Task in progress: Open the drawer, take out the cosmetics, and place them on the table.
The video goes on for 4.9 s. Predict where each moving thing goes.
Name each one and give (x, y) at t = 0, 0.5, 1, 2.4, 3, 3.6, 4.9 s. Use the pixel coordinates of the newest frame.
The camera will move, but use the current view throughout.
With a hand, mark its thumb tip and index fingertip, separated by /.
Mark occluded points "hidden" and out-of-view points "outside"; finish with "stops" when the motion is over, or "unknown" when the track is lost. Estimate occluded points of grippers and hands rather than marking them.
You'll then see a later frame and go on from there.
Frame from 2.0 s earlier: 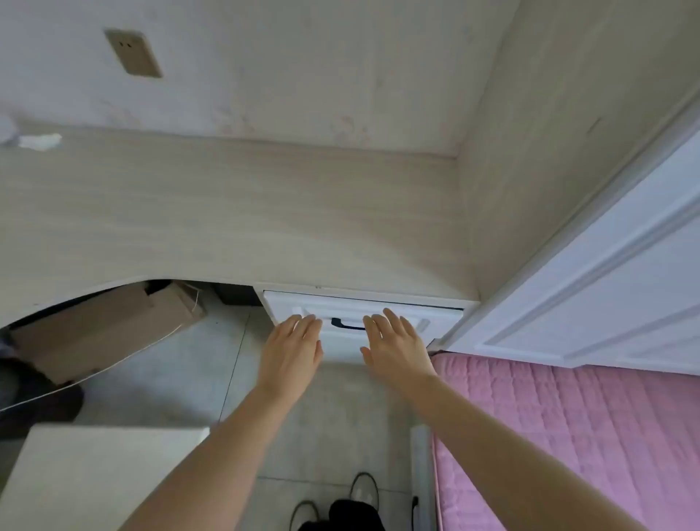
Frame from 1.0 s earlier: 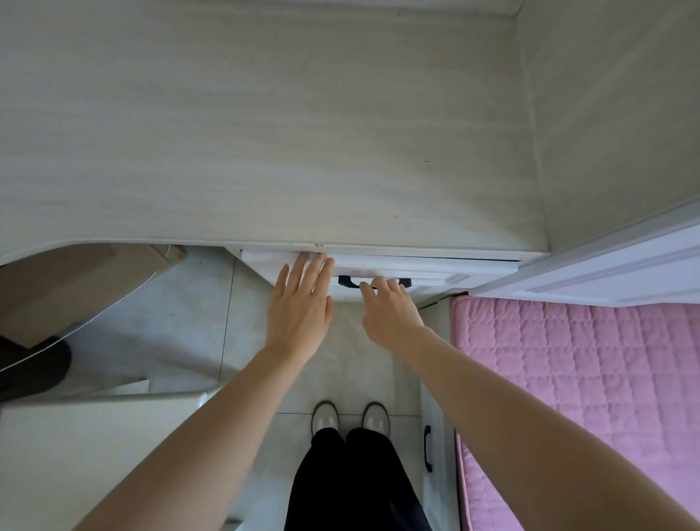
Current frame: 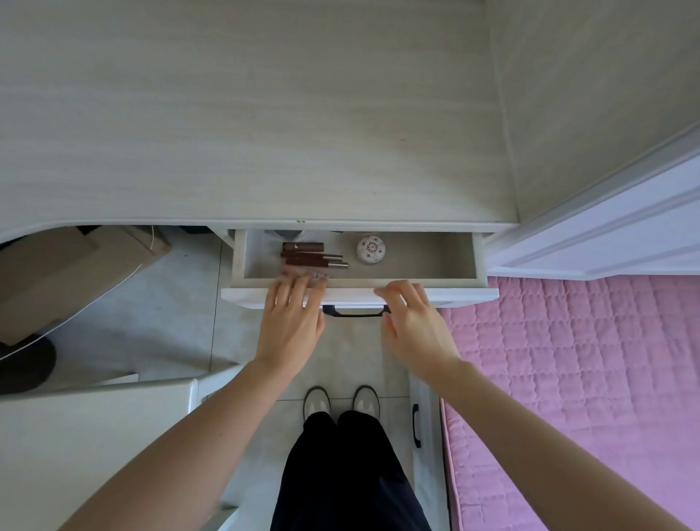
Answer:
white drawer with black handle: (359, 274) (362, 292) (362, 329) (360, 322) stops
round silver compact with ring: (287, 233) (287, 233) (287, 233) (288, 311) (289, 309) (301, 313) (240, 134)
ornate blue and rose-gold compact: hidden (365, 239) (365, 239) (365, 303) (361, 304) (357, 311) (305, 132)
left hand: (312, 310)/(317, 280) (315, 336)/(316, 304) (314, 414)/(317, 377) (295, 321)/(288, 295) (299, 330)/(292, 300) (311, 328)/(299, 299) (241, 121)/(235, 108)
right hand: (394, 315)/(381, 293) (415, 327)/(397, 300) (425, 395)/(400, 367) (375, 309)/(383, 296) (355, 317)/(383, 298) (358, 320)/(366, 300) (311, 106)/(313, 107)

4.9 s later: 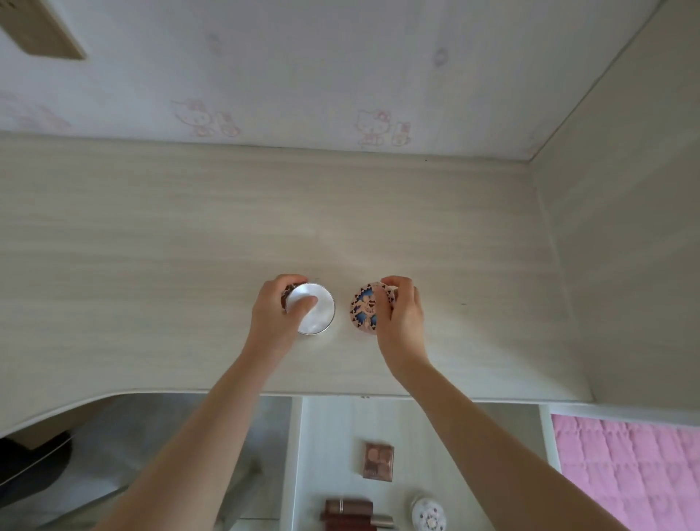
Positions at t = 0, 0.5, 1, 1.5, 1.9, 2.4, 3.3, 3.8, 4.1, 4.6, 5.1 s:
round silver compact with ring: (311, 308) (319, 286) (323, 282) (316, 264) stops
ornate blue and rose-gold compact: (373, 308) (367, 285) (366, 287) (359, 267) stops
square brown eyeshadow palette: (378, 462) (378, 462) (378, 462) (378, 462) (378, 462) (378, 462) (379, 461) (382, 472) (385, 475) (376, 455) (334, 380)
white floral cosmetic jar: (429, 515) (429, 515) (429, 515) (429, 515) (429, 515) (429, 515) (429, 515) (423, 510) (421, 506) (429, 477) (407, 395)
left hand: (313, 299)/(307, 282) (322, 284)/(309, 253) (337, 298)/(319, 268) (324, 284)/(318, 257) (324, 296)/(318, 258) (330, 420)/(342, 391) (382, 470)/(372, 433) (393, 485)/(375, 452) (394, 487)/(383, 466) (392, 466)/(378, 440) (341, 390)/(338, 357)
right hand: (381, 286)/(381, 284) (363, 273)/(372, 258) (361, 288)/(375, 267) (360, 284)/(359, 248) (364, 294)/(364, 253) (405, 429)/(397, 390) (420, 516)/(442, 494) (407, 509)/(433, 493) (405, 513)/(430, 481) (408, 483)/(424, 448) (387, 403)/(408, 362)

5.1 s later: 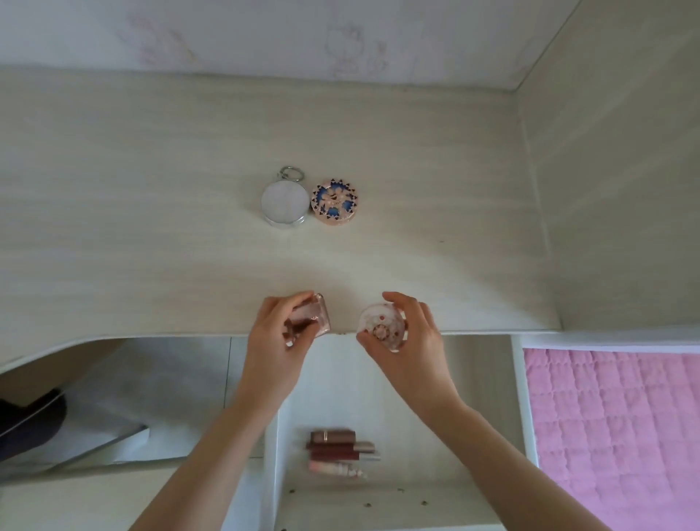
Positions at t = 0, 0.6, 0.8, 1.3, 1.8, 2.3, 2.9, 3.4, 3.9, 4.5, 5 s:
square brown eyeshadow palette: (308, 317) (297, 267) (294, 268) (292, 266) (293, 248) stops
white floral cosmetic jar: (381, 327) (341, 264) (340, 266) (342, 264) (332, 237) stops
brown lipstick tube: (332, 437) (332, 437) (332, 437) (332, 437) (332, 437) (332, 437) (332, 437) (343, 435) (327, 414) (326, 407) (329, 458)
left hand: (316, 326)/(312, 295) (300, 275)/(298, 244) (296, 275)/(293, 245) (304, 287)/(296, 260) (305, 272)/(300, 247) (302, 294)/(298, 260) (334, 414)/(345, 399) (342, 433)/(349, 413) (324, 418)/(332, 406) (331, 421)/(332, 406) (330, 467)/(330, 471)
right hand: (362, 336)/(383, 296) (326, 273)/(341, 239) (326, 275)/(338, 244) (329, 280)/(350, 240) (328, 257)/(339, 213) (340, 292)/(359, 254) (376, 419)/(373, 397) (363, 441)/(366, 423) (379, 446)/(371, 423) (363, 443)/(357, 423) (353, 465)/(363, 439)

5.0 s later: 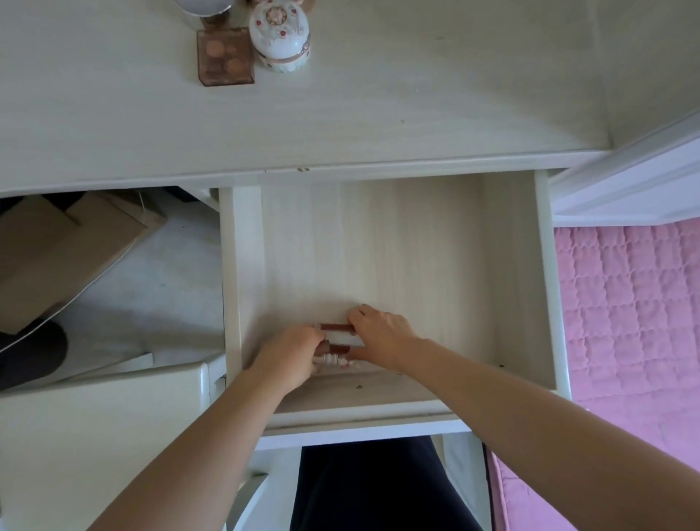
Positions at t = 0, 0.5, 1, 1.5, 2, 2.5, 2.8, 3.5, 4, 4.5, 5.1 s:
brown lipstick tube: (317, 348) (317, 348) (320, 351) (311, 327) (281, 281) (321, 140) (346, 52) outside (351, 8) outside (325, 11)
pink lip gloss with white sculpted cap: (329, 360) (328, 363) (328, 367) (333, 328) (304, 258) (344, 116) (365, 34) outside (368, 5) outside outside
pair of slim red-brown lip gloss tubes: (345, 337) (357, 337) (352, 339) (383, 297) (387, 270) (414, 146) (427, 29) (410, 0) (394, 8) stops
left hand: (316, 353)/(316, 357) (313, 356)/(312, 355) (323, 359)/(316, 347) (332, 344)/(323, 335) (309, 258)/(315, 261) (349, 107)/(358, 99) (376, 30)/(379, 30) (376, 4)/outside outside outside (349, 168)/(370, 116)
right hand: (343, 351)/(354, 326) (375, 343)/(375, 334) (366, 344)/(363, 328) (381, 319)/(384, 307) (369, 258)/(376, 261) (399, 124)/(394, 142) (411, 15)/(417, 18) outside/(404, 6) (400, 5)/(401, 13) (419, 15)/(412, 7) (445, 177)/(440, 126)

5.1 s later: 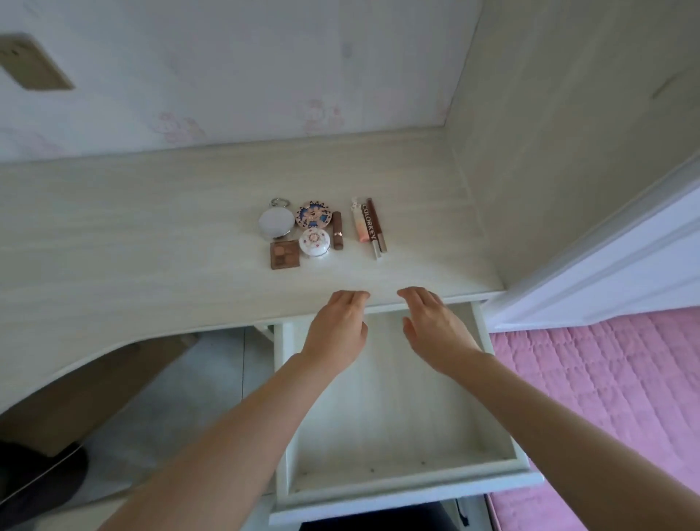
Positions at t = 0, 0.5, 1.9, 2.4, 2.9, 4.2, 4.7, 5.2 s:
white drawer with black handle: (394, 416) (394, 416) (383, 395) (380, 376) (380, 359) (380, 348) (382, 343) (377, 330)
left hand: (356, 317)/(365, 289) (368, 458)/(367, 426) (347, 503)/(369, 456) (341, 448)/(360, 412) (336, 401)/(355, 367) (319, 359)/(318, 373) (320, 354)/(321, 356) (318, 327)/(326, 330)
right hand: (407, 318)/(401, 292) (439, 447)/(426, 411) (479, 482)/(442, 449) (459, 433)/(428, 404) (446, 387)/(420, 360) (445, 349)/(447, 359) (442, 342)/(443, 343) (434, 315)/(434, 317)

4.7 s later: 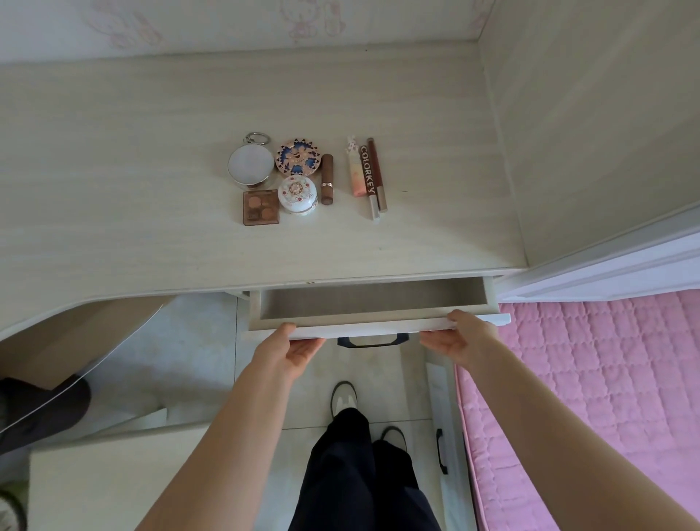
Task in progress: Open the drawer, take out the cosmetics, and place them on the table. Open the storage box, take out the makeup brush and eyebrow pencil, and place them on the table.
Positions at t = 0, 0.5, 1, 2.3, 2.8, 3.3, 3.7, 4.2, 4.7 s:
white drawer with black handle: (374, 314) (369, 297) (366, 291) (389, 311) (389, 311) hidden hidden hidden hidden
left hand: (301, 326)/(302, 328) (301, 295)/(310, 298) (294, 293)/(306, 290) (551, 461)/(552, 443) outside outside outside outside unknown
right hand: (443, 320)/(444, 321) (438, 289)/(436, 289) (447, 299)/(436, 285) outside/(615, 518) outside outside outside unknown

